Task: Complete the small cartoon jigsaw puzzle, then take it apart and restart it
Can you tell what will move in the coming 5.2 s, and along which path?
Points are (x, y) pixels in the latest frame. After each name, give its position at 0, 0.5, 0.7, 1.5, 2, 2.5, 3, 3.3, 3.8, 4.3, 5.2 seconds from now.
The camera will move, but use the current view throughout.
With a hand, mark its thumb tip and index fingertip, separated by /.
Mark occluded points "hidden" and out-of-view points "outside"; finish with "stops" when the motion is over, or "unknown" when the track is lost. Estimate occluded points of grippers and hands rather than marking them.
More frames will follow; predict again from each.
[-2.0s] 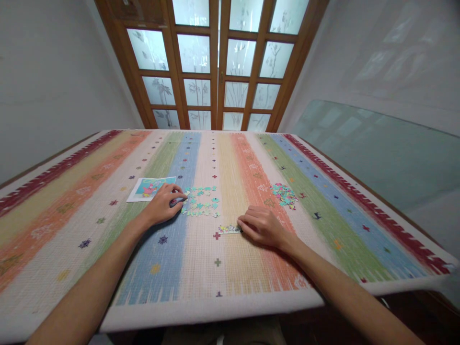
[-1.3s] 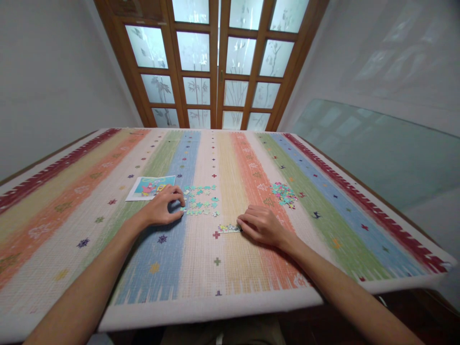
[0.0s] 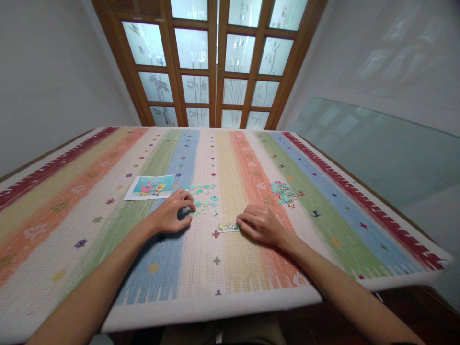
pale jigsaw edge piece: hidden hidden hidden hidden hidden hidden hidden hidden hidden (207, 193) (213, 221)
left hand: (190, 217)/(193, 215) (183, 217)/(188, 214) (184, 215)/(187, 215) (188, 211)/(187, 214) (185, 197)/(188, 195) (184, 195)/(188, 194) (189, 192)/(192, 191) (203, 202)/(208, 198) (202, 197)/(209, 194) (203, 198)/(210, 196) (211, 219)/(211, 221)

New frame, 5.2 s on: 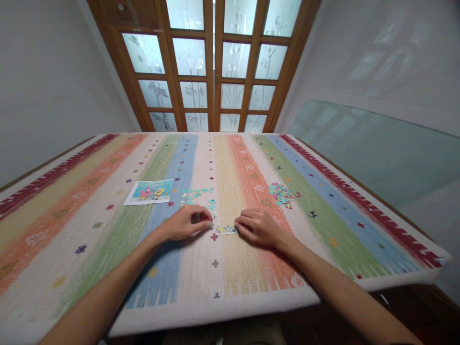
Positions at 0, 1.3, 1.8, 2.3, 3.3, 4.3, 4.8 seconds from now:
colorful jigsaw edge piece: hidden hidden hidden hidden (182, 202) (205, 217) (228, 229)
left hand: (210, 222)/(210, 224) (216, 234)/(213, 236) (210, 223)/(208, 223) (177, 209)/(179, 205) (182, 205)/(182, 206) (201, 218)/(201, 218) (228, 230)/(225, 231)
right hand: (237, 224)/(241, 232) (246, 234)/(246, 232) (241, 234)/(242, 235) (241, 234)/(241, 235) (242, 233)/(242, 234) (241, 228)/(241, 231) (229, 232)/(228, 232)

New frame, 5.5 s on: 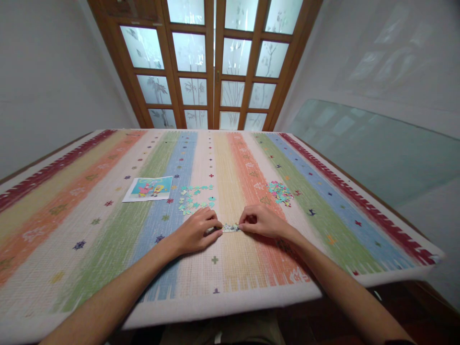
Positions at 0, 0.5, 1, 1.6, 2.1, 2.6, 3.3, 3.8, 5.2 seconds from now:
pale green jigsaw edge piece: hidden hidden hidden hidden hidden hidden (182, 197) (226, 225) (245, 226)
left hand: (222, 232)/(222, 233) (217, 225)/(218, 222) (188, 200)/(192, 198) (183, 197)/(188, 196) (173, 192)/(179, 188) (177, 197)/(181, 191) (180, 200)/(184, 198) (223, 225)/(220, 225) (222, 232)/(224, 234)
right hand: (240, 227)/(240, 229) (242, 221)/(242, 226) (244, 211)/(245, 218) (251, 200)/(247, 198) (251, 201)/(248, 193) (251, 202)/(255, 203) (250, 203)/(253, 205) (228, 228)/(227, 227) (244, 228)/(241, 227)

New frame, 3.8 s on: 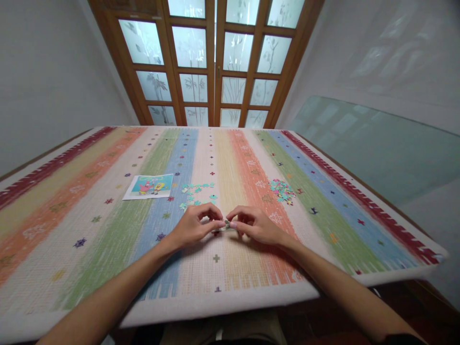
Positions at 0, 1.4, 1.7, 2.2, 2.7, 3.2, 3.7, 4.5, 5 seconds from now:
pale green jigsaw edge piece: (227, 223) (246, 224) stops
pale jigsaw corner piece: hidden hidden hidden hidden hidden hidden hidden (184, 190) (199, 201)
left hand: (224, 223)/(221, 223) (223, 231)/(225, 232) (223, 230)/(225, 232) (223, 230)/(225, 232) (223, 230)/(225, 232) (222, 226)/(224, 225) (183, 190)/(181, 190) (184, 191)/(183, 192) (198, 204)/(201, 203)
right hand: (229, 227)/(228, 225) (246, 226)/(242, 226) (247, 226)/(247, 226) (247, 223)/(247, 225) (249, 229)/(247, 227) (247, 229)/(245, 227) (247, 225)/(245, 224) (247, 225)/(245, 225) (249, 232)/(246, 226)

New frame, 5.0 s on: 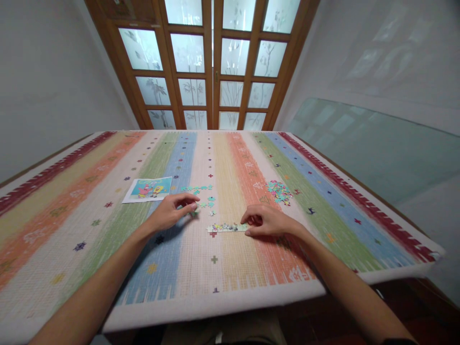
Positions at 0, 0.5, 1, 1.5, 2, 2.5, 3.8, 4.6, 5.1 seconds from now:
pale jigsaw corner piece: (198, 203) (206, 226) (207, 228) stops
green jigsaw corner piece: hidden hidden hidden hidden hidden hidden (190, 206) (195, 204) (227, 230)
left hand: (196, 206)/(200, 205) (206, 222)/(207, 226) (207, 226)/(206, 230) (207, 227)/(205, 231) (208, 226)/(207, 230) (207, 222)/(206, 226) (188, 205)/(187, 207) (194, 206)/(193, 207) (224, 229)/(222, 230)
right hand: (247, 233)/(244, 227) (246, 231)/(243, 227) (246, 231)/(244, 228) (245, 231)/(243, 229) (245, 231)/(242, 229) (244, 232)/(241, 230) (241, 228)/(241, 228) (240, 225)/(240, 225) (230, 231)/(224, 226)

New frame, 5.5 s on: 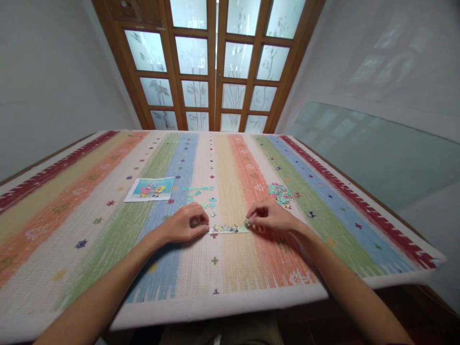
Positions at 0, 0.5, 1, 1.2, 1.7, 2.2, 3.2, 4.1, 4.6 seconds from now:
left hand: (208, 227)/(206, 228) (208, 229)/(206, 232) (208, 230)/(206, 232) (209, 229)/(206, 232) (209, 230)/(206, 233) (209, 231)/(207, 234) (189, 199)/(192, 200) (180, 210)/(180, 208) (188, 203)/(187, 203)
right hand: (248, 224)/(247, 223) (249, 228)/(250, 230) (250, 226)/(248, 229) (251, 226)/(248, 229) (252, 233)/(249, 230) (252, 235)/(249, 231) (247, 217)/(249, 221) (248, 211)/(251, 219) (248, 212)/(251, 220)

